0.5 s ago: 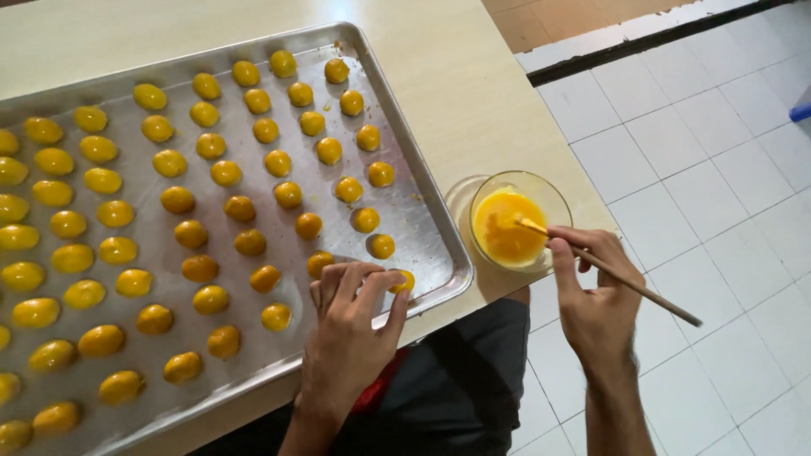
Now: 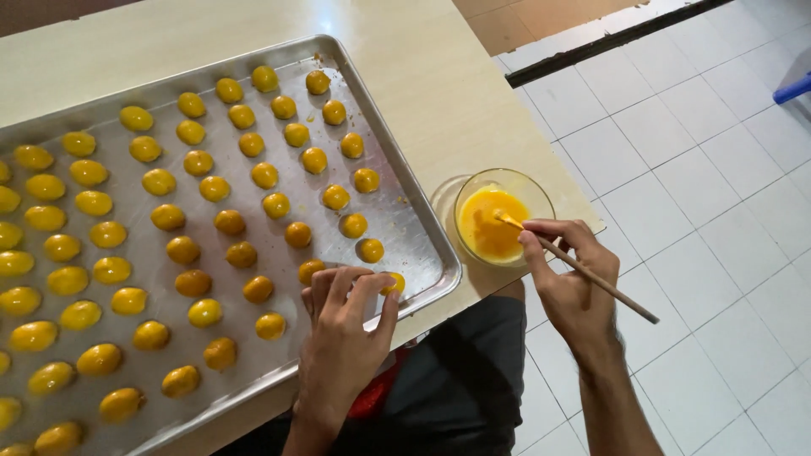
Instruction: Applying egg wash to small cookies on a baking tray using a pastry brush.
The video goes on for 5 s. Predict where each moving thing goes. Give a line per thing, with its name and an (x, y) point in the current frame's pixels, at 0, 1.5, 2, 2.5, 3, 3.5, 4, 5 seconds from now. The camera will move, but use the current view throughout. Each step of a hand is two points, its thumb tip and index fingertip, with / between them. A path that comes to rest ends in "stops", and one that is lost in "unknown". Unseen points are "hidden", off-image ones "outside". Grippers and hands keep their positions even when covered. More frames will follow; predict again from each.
wooden-handled pastry brush: (577, 266) (579, 278) (587, 283) (471, 317) (477, 318) (484, 311) (481, 310) (472, 309)
left hand: (394, 295)/(390, 284) (371, 290)/(372, 284) (352, 290)/(364, 277) (335, 290)/(347, 275) (338, 289)/(349, 274) (340, 289)/(351, 274) (340, 289)/(351, 274) (331, 304)/(349, 278)
right hand: (525, 237)/(523, 225) (526, 244)/(530, 241) (525, 238)/(532, 238) (412, 303)/(409, 295) (416, 310)/(410, 303) (425, 304)/(421, 297) (422, 303)/(419, 300) (410, 301)/(409, 297)

